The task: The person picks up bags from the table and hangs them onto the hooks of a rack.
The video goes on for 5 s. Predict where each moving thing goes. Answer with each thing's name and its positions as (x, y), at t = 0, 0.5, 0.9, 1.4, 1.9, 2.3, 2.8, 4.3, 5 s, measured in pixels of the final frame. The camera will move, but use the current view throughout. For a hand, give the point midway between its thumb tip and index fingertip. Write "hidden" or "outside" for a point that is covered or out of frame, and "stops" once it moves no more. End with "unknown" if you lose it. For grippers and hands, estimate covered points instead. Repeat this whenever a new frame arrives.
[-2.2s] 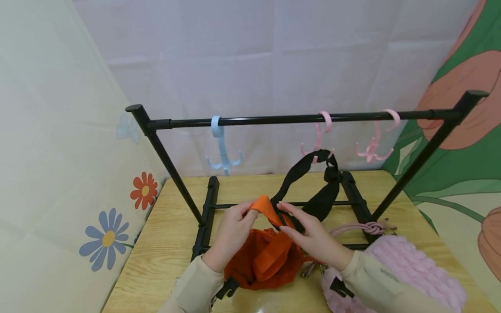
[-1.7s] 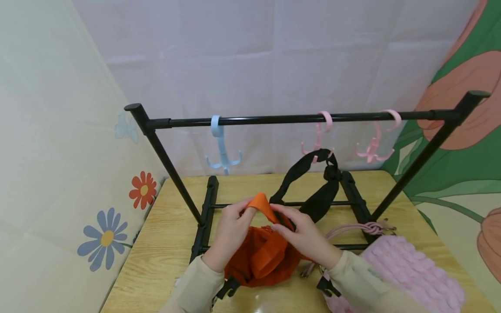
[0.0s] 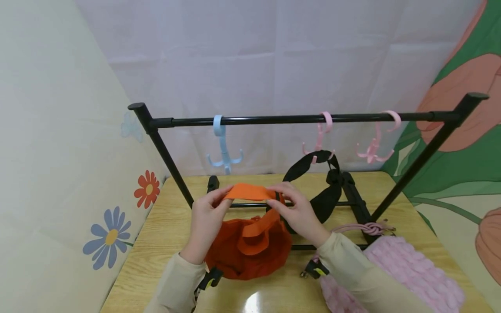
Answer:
orange fabric bag: (247, 247) (245, 243) (242, 241) (240, 237) (236, 234) (235, 232) (235, 228) (235, 223) (235, 233)
left hand: (234, 193) (229, 192) (224, 190) (221, 185) (218, 182) (215, 176) (214, 173) (218, 170) (219, 174)
right hand: (269, 197) (266, 184) (263, 177) (259, 171) (256, 168) (253, 164) (249, 157) (242, 145) (242, 160)

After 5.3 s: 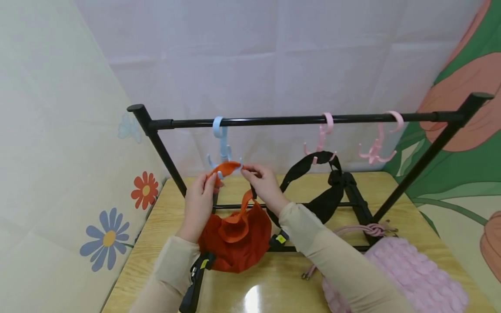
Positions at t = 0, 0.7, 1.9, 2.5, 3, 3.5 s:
orange fabric bag: (236, 239) (239, 233) (235, 217) stops
left hand: (219, 178) (215, 189) (204, 227) (198, 236) (201, 239) (226, 243)
right hand: (243, 170) (252, 190) (279, 219) (297, 223) (311, 227) (324, 232)

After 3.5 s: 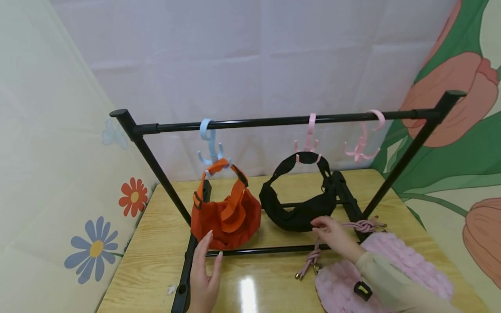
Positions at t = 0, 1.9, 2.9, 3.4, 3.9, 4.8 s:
pink quilted handbag: (393, 266) (378, 276) (374, 277) (375, 278) (378, 279) (330, 266)
left hand: (217, 246) (245, 249) (257, 254) (266, 258) (284, 265) (282, 259)
right hand: (315, 231) (335, 235) (347, 231) (361, 223) (370, 220) (349, 225)

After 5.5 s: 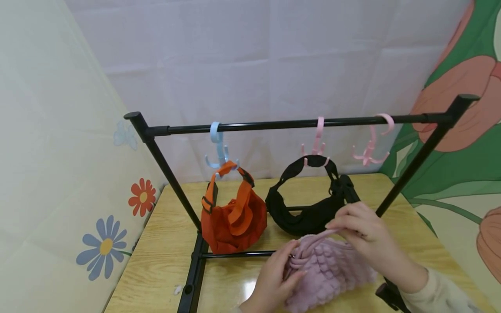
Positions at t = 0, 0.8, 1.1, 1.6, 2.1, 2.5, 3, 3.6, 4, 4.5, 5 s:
pink quilted handbag: (329, 272) (319, 267) (323, 265) (335, 256) (344, 247) (347, 242) (350, 238) (354, 234) (355, 230) stops
left hand: (306, 258) (299, 236) (303, 234) (312, 223) (318, 211) (322, 207) (325, 203) (331, 193) (332, 192) (332, 189) (334, 187)
right hand: (336, 232) (355, 223) (363, 217) (383, 202) (397, 192) (400, 187) (403, 179) (406, 168) (405, 163) (403, 160) (401, 155)

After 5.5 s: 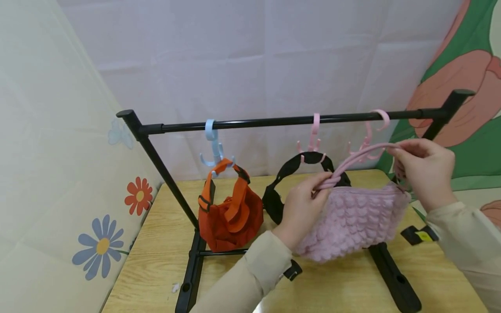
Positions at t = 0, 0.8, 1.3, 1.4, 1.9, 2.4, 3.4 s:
left hand: (337, 181) (340, 178) (340, 177) (341, 178) (341, 180) (336, 187) (328, 202)
right hand: (394, 145) (390, 142) (395, 137) (394, 137) (390, 142) (386, 151) (383, 168)

